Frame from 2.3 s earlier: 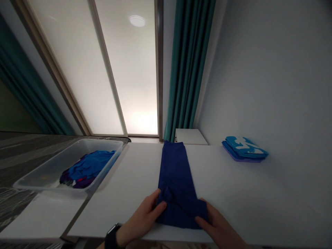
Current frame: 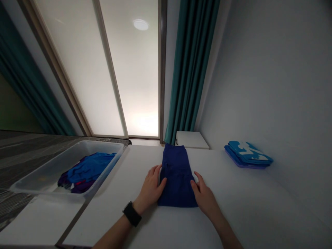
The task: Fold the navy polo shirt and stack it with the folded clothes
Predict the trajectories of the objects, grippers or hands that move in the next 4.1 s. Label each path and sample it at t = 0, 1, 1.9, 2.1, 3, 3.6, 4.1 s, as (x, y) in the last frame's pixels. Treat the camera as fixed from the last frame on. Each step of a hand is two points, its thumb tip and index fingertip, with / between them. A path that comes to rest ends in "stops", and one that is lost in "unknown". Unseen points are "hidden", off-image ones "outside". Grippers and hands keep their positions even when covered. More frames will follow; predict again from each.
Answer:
navy polo shirt: (177, 178) (177, 177) (179, 177) (179, 176) (177, 176) (178, 184) (178, 196)
left hand: (166, 179)/(165, 166) (162, 188)/(162, 177) (178, 190)/(179, 174) (185, 190)/(181, 174) (181, 192)/(180, 174) (180, 205)/(179, 182) (174, 214)/(179, 188)
right hand: (192, 179)/(193, 171) (193, 187)/(189, 177) (194, 189)/(190, 180) (197, 190)/(191, 181) (182, 184)/(181, 174) (182, 193)/(182, 180) (184, 208)/(180, 191)

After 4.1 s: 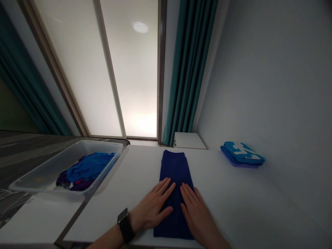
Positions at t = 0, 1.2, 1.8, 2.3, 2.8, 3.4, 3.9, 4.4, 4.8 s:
navy polo shirt: (175, 194) (177, 196) (177, 192) (177, 200) (184, 185) (182, 183) (179, 182) stops
right hand: (181, 206)/(178, 190) (199, 235)/(192, 234) (189, 226)/(184, 216) (187, 235)/(178, 224) (186, 174)/(182, 172) (181, 165)/(180, 168) (176, 160)/(178, 164) (174, 159)/(176, 163) (172, 159)/(174, 163)

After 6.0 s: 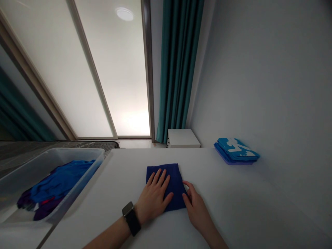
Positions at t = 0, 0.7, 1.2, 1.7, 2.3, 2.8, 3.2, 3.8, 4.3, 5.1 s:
navy polo shirt: (167, 187) (165, 188) (165, 188) (165, 188) (164, 190) (164, 190) (167, 187) (168, 181) stops
left hand: (173, 194)/(171, 176) (173, 196)/(171, 176) (167, 192)/(165, 175) (166, 192)/(165, 175) (159, 186)/(158, 170) (149, 173)/(153, 166) (151, 170)/(153, 169) (142, 178)/(145, 178) (169, 181)/(169, 167) (156, 159)/(157, 161)
right hand: (185, 193)/(182, 182) (177, 187)/(172, 173) (174, 185)/(172, 175) (167, 176)/(168, 166) (166, 177)/(167, 165) (162, 179)/(162, 167) (160, 210)/(147, 199) (180, 173)/(175, 168) (171, 174)/(170, 164) (170, 176)/(168, 165)

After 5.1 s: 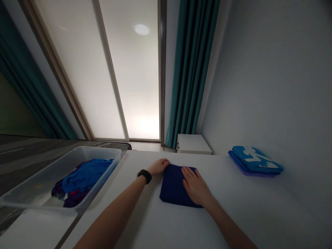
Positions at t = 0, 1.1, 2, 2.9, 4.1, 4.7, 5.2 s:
navy polo shirt: (180, 185) (180, 185) (180, 185) (180, 200) (170, 199) (173, 197) (173, 198)
left hand: (169, 163)/(170, 164) (164, 163)/(163, 166) (174, 188)/(175, 171) (179, 185)/(178, 177) (160, 173)/(163, 175) (158, 170)/(158, 176) (158, 170)/(158, 176)
right hand: (183, 180)/(181, 169) (170, 181)/(173, 168) (176, 181)/(178, 169) (184, 202)/(183, 193) (181, 195)/(179, 194) (160, 206)/(159, 187) (157, 198)/(158, 181)

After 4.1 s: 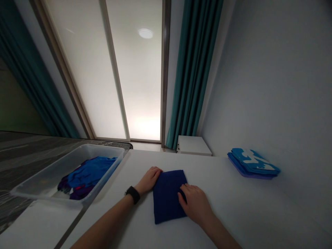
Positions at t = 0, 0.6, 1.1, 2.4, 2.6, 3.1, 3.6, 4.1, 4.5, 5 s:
navy polo shirt: (171, 196) (173, 194) (173, 194) (174, 196) (175, 196) (175, 195) (173, 192) (172, 191) (174, 188) (172, 183)
left hand: (161, 171)/(164, 173) (159, 168)/(159, 174) (159, 169)/(159, 174) (156, 170)/(159, 169) (169, 189)/(167, 173) (175, 196)/(167, 178) (172, 194)/(169, 176) (162, 189)/(168, 177) (160, 180)/(166, 174) (153, 182)/(158, 186)
right hand: (181, 192)/(179, 191) (161, 202)/(160, 184) (159, 194)/(159, 178) (164, 170)/(163, 169) (166, 171)/(163, 166) (175, 168)/(175, 162) (173, 184)/(174, 172) (172, 213)/(167, 195) (167, 198)/(161, 188) (171, 197)/(164, 182)

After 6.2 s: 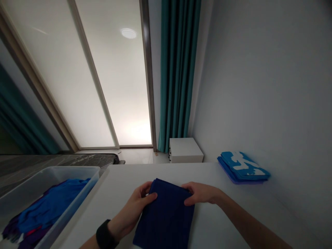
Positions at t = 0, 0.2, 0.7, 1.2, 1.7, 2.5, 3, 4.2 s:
navy polo shirt: (167, 214) (182, 201) (230, 196) (244, 165) (238, 161) (242, 163) (242, 161) (245, 159)
left hand: (159, 194)/(161, 185) (172, 183)/(171, 177) (214, 174)/(208, 171) (230, 150)/(226, 150) (226, 149)/(225, 149) (227, 147)/(223, 152) (228, 148)/(223, 150) (228, 146)/(225, 148)
right hand: (184, 208)/(178, 200) (196, 183)/(191, 180) (236, 170)/(232, 169) (246, 146)/(245, 147) (245, 145)/(244, 145) (271, 173)/(266, 176) (262, 163)/(260, 169) (273, 165)/(269, 174)

